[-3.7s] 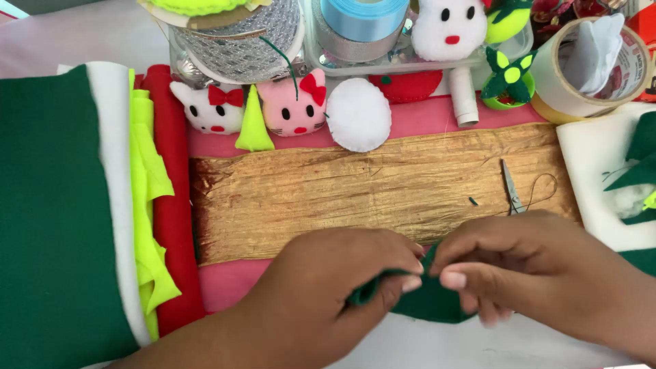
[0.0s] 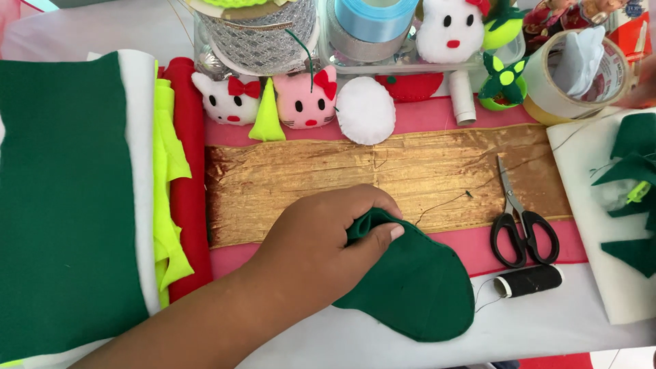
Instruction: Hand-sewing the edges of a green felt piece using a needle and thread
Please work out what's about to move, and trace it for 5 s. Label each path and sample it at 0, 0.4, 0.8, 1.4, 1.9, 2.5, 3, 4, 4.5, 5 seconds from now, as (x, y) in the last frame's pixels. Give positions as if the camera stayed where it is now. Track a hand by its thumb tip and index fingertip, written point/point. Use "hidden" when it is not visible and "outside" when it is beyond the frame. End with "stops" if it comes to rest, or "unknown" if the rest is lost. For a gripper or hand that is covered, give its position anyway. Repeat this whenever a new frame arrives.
left hand: (391, 229)/(397, 222) (398, 231)/(400, 221) (405, 233)/(402, 226) (402, 231)/(405, 224) (401, 232)/(403, 227) (402, 235)/(404, 230) (403, 232)/(405, 230) (393, 223)/(389, 220) stops

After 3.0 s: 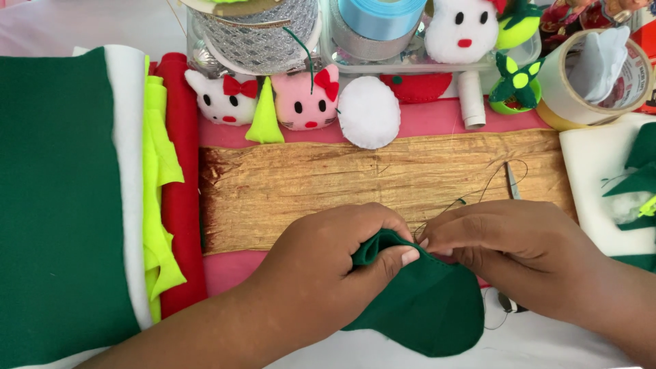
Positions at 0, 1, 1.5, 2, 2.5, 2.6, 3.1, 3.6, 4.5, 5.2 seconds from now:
sewing needle with thread: (420, 245) hidden hidden hidden hidden (431, 251) (431, 245) (430, 242) (434, 249) (435, 249)
left hand: (408, 249)/(410, 244) (397, 235)/(393, 230) (397, 233)/(396, 230) (395, 230)/(395, 229) (401, 238)/(395, 240) (401, 239)/(393, 244) (402, 239)/(395, 243) (402, 238)/(394, 243) (414, 250)/(410, 252) (418, 253)/(414, 253)
right hand: (462, 247)/(427, 248) (590, 205)/(560, 219) unknown

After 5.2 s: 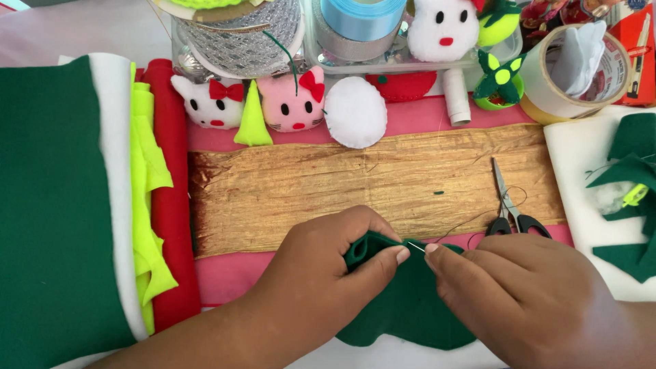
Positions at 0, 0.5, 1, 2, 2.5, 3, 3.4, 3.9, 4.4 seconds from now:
green felt stocking piece: (408, 299) (418, 293) (444, 295) (425, 286) (426, 290) (432, 292) (433, 288) stops
sewing needle with thread: (418, 247) (428, 262) (444, 282) hidden hidden hidden (425, 253) stops
left hand: (400, 252)/(398, 252) (405, 252)/(410, 246) (429, 298)/(434, 287) (401, 254)/(405, 245) (404, 254)/(407, 244) (410, 261)/(412, 253) (409, 260)/(414, 250) stops
right hand: (444, 285)/(436, 252) (463, 339)/(472, 298) (449, 358)/(476, 214) unknown

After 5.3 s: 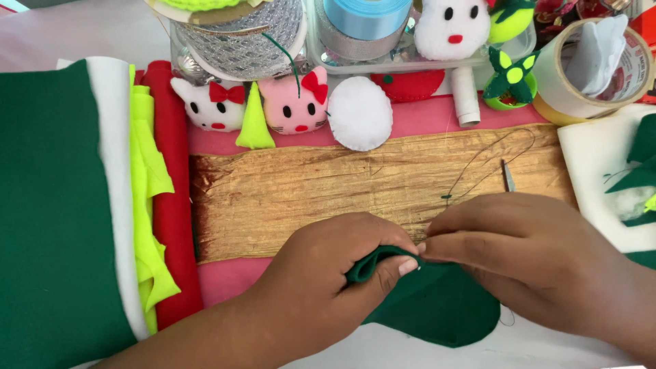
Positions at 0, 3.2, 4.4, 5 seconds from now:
green felt stocking piece: (436, 299) (426, 285) (456, 262) (448, 251)
left hand: (406, 260)/(417, 249) (391, 226)/(395, 223) (414, 259)/(408, 181) (395, 230)/(396, 176)
right hand: (461, 257)/(425, 248) (544, 171)/(538, 154) (509, 166)/(511, 159) (514, 162)/(511, 149)

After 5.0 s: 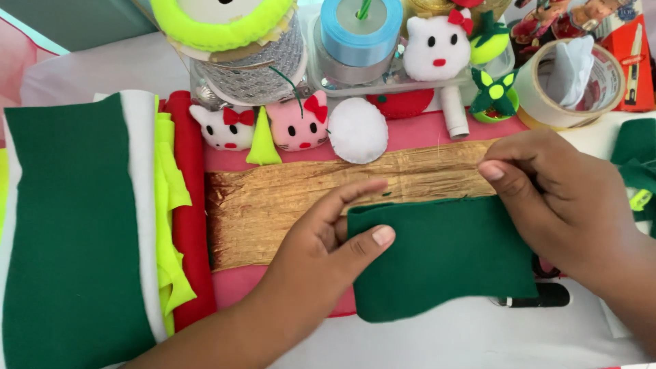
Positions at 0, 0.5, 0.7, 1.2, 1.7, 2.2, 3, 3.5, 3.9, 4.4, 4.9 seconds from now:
green felt stocking piece: (436, 251) (424, 263) (416, 265) (402, 265) (403, 270) (405, 270) (404, 271) (408, 272) (412, 273) (415, 276) (418, 280)
left hand: (386, 233)/(387, 185) (390, 227)/(394, 225) (393, 236)/(397, 235) (386, 244)/(390, 243) (390, 248)/(392, 250) (393, 249)/(397, 253) (395, 249)/(405, 250) (395, 248)/(408, 239) (401, 250)/(410, 244) (405, 256)/(412, 243) (405, 264)/(412, 245)
right hand: (495, 169)/(493, 158) (482, 206)/(464, 203) (460, 243)/(432, 220) (437, 261)/(411, 261) (432, 274)/(425, 283) (430, 270)/(427, 282) (427, 266)/(422, 275) (427, 262)/(419, 270) (426, 266)/(418, 271) (428, 268)/(419, 272) (432, 268)/(425, 273)

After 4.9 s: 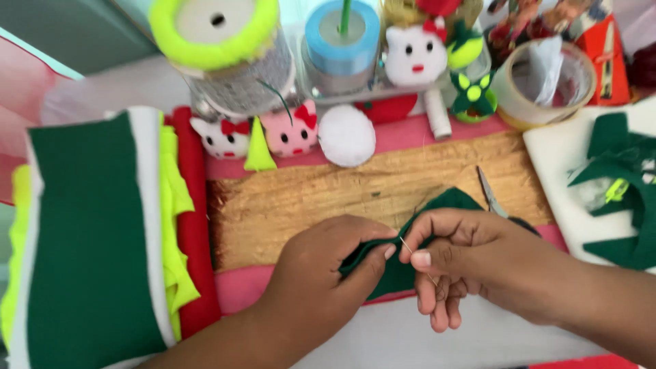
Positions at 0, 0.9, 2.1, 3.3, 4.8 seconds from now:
green felt stocking piece: (396, 266) (404, 245) (404, 281) (432, 298) (377, 297)
sewing needle with thread: (408, 247) (409, 254) (407, 252) (538, 153) hidden
left hand: (383, 252)/(390, 235) (386, 261)/(395, 248) (400, 289)/(404, 275) (393, 285)/(394, 259) (350, 245)/(353, 233)
right hand: (413, 257)/(407, 263) (410, 257)/(415, 266) (414, 299)/(395, 275) (530, 165)/(549, 167) unknown

